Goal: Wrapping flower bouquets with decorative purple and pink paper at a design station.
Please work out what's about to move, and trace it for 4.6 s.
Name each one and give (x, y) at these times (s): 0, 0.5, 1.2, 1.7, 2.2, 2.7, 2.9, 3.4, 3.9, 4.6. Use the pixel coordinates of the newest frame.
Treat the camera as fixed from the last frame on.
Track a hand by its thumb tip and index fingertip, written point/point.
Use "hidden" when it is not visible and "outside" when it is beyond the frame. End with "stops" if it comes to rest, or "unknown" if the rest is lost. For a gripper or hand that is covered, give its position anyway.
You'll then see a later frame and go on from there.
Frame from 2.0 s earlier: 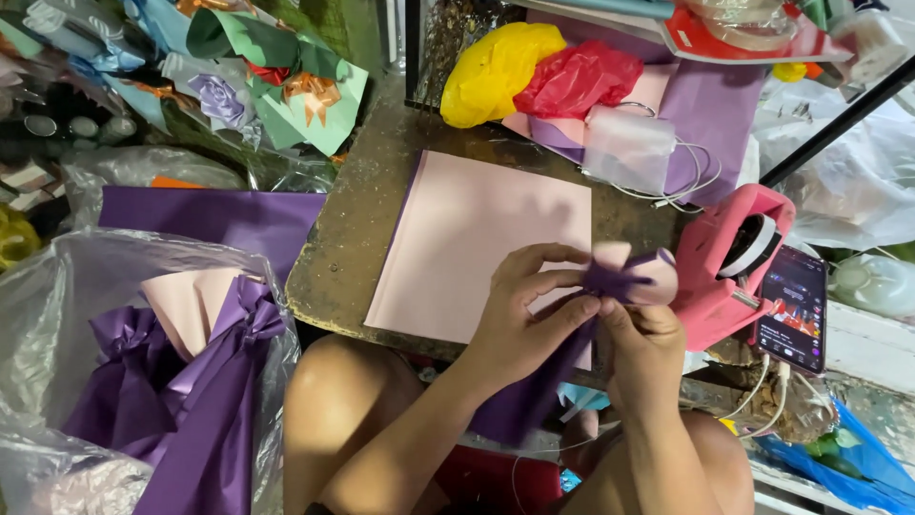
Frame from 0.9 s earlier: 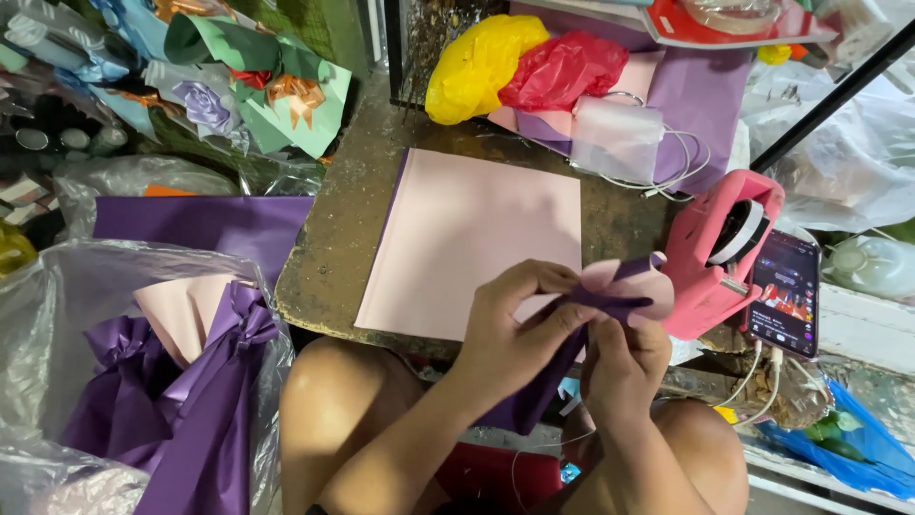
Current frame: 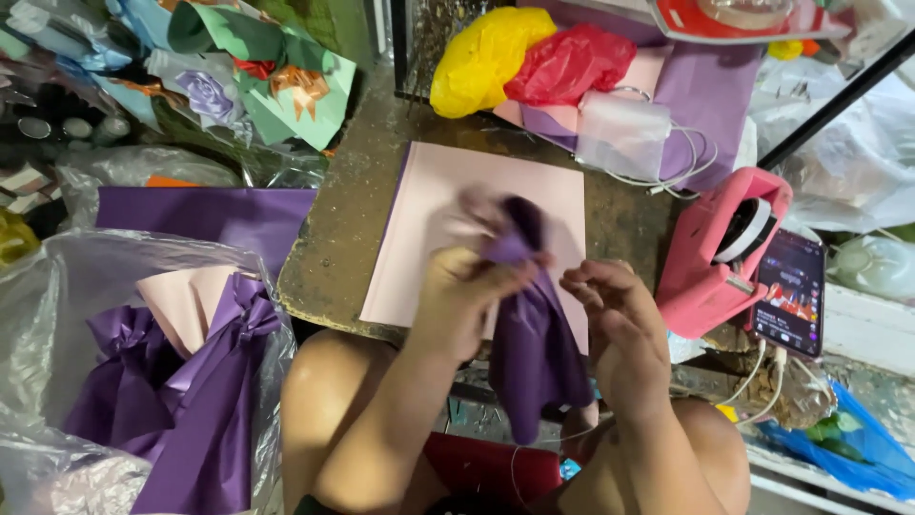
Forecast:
gathered purple and pink paper wrapper: (529, 318) (461, 259) (492, 252) (500, 362) (542, 346) (563, 342) (563, 360) (306, 376) (191, 469) (473, 411)
left hand: (539, 268)/(532, 255) (375, 189)/(379, 188) (411, 198)/(403, 194) (539, 275)/(521, 280) (534, 338)/(527, 342) (539, 353)/(535, 356) (541, 362)/(538, 364) (236, 317)/(238, 322) (60, 380)/(87, 381) (475, 362)/(464, 348)
right hand: (606, 314)/(583, 266) (574, 287)/(602, 247) (609, 281)/(658, 261) (605, 321)/(643, 276) (556, 351)/(564, 345) (584, 334)/(589, 327) (590, 374)/(578, 372) (692, 292)/(666, 266) (657, 266)/(653, 282) (575, 321)/(563, 324)

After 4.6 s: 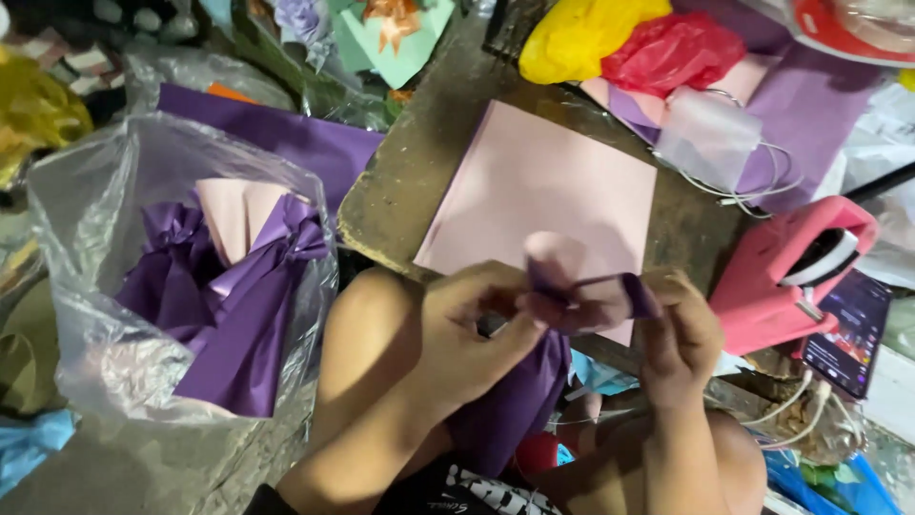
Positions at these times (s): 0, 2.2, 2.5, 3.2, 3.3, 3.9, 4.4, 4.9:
gathered purple and pink paper wrapper: (533, 365) (694, 425) (718, 415) (660, 397) (661, 406) (666, 404) (642, 396) (624, 379)
left hand: (558, 315)/(549, 299) (750, 320)/(786, 314) (683, 309)/(689, 278) (698, 336)/(697, 279) (698, 338)/(698, 282) (694, 330)/(679, 268) (674, 330)/(653, 260) (651, 315)/(627, 272)
right hand: (651, 301)/(632, 303) (721, 394)/(712, 358) (749, 360)/(730, 316) (701, 320)/(674, 271) (704, 322)/(673, 275) (734, 329)/(672, 283) (670, 311)/(659, 292) (651, 311)/(641, 311)

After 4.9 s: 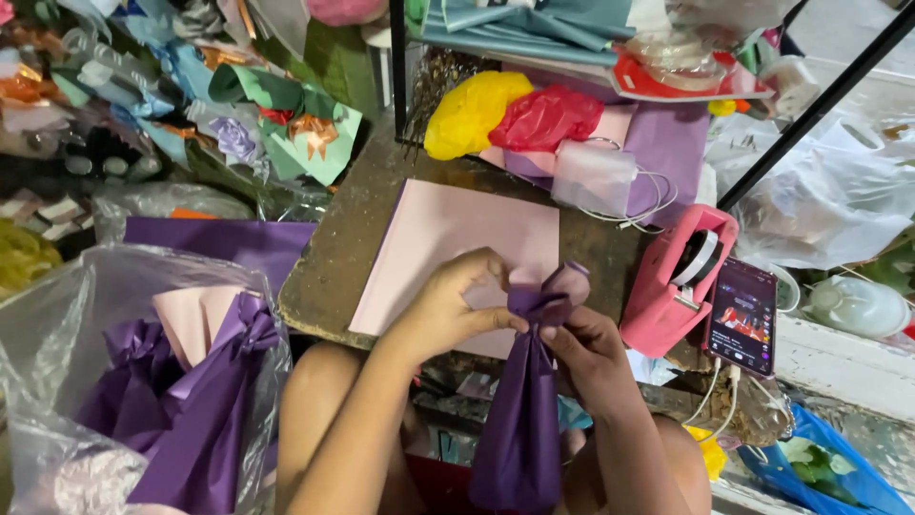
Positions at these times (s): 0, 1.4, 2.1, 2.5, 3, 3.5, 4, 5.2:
gathered purple and pink paper wrapper: (526, 386) (487, 356) (499, 361) (493, 355) (488, 351) (499, 347) (513, 355) (524, 366)
left hand: (527, 325)/(502, 294) (498, 290)/(487, 300) (515, 292)/(513, 291) (506, 292)/(507, 290) (506, 291)/(505, 277) (498, 293)/(518, 282) (513, 306)/(508, 309) (510, 302)/(504, 302)
right hand: (543, 324)/(536, 326) (535, 310)/(536, 316) (544, 312)/(542, 307) (575, 315)/(538, 294) (545, 305)/(525, 293) (527, 299)/(528, 266) (538, 319)/(566, 307) (550, 319)/(566, 329)

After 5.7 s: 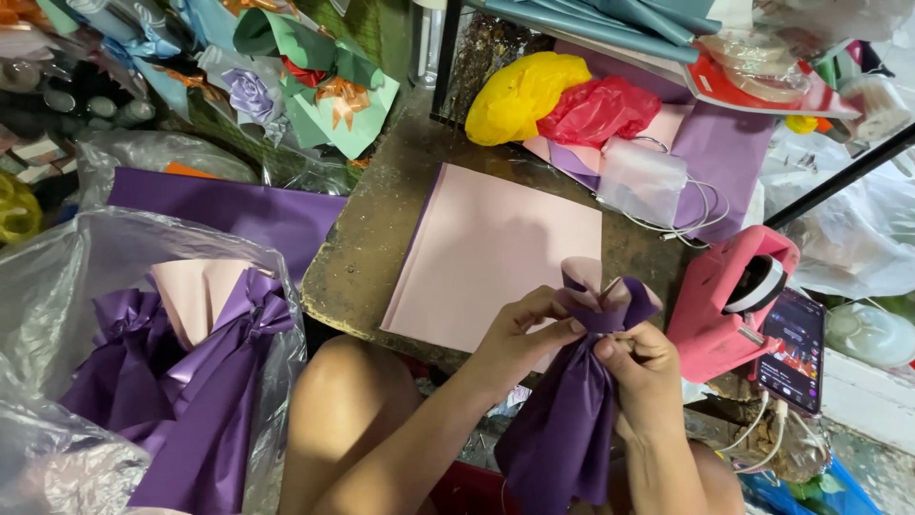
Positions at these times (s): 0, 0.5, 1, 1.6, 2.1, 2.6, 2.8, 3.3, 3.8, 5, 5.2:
gathered purple and pink paper wrapper: (569, 396) (566, 391) (563, 388) (542, 385) (548, 386) (552, 403) (560, 401) (549, 396) (538, 443) (245, 374) (245, 374)
left hand: (582, 324)/(585, 320) (581, 318)/(564, 307) (586, 329)/(587, 324) (571, 316)/(587, 305) (577, 319)/(597, 306) (594, 341)/(575, 343) (597, 331)/(585, 332) (584, 329)/(559, 337) (557, 368)/(540, 355) (410, 393)/(423, 353) (592, 413)/(583, 364)
right hand: (598, 344)/(609, 342) (591, 340)/(629, 340) (581, 348)/(625, 351) (615, 326)/(613, 337) (588, 339)/(589, 329) (612, 340)/(606, 342) (607, 340)/(616, 353) (606, 340)/(594, 345) (599, 338)/(592, 336) (718, 337)/(696, 354) (683, 354)/(661, 364)

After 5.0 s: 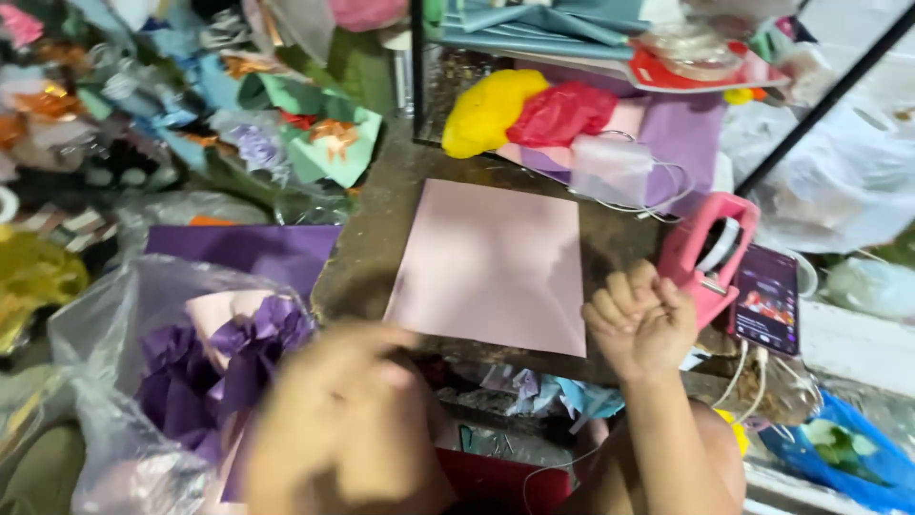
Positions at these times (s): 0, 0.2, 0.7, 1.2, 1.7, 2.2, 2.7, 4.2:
left hand: (396, 360)/(405, 329) (548, 357)/(541, 322) (533, 328)/(529, 359) (625, 357)/(640, 341) (593, 353)/(583, 348) (599, 384)/(589, 371) (573, 389)/(554, 382) (397, 272)/(399, 272)
right hand: (658, 286)/(646, 306) (631, 305)/(618, 319) (657, 329)/(624, 335) (671, 319)/(647, 318) (658, 313)/(636, 309) (628, 315)/(621, 304) (533, 341)/(519, 331) (575, 313)/(603, 271)

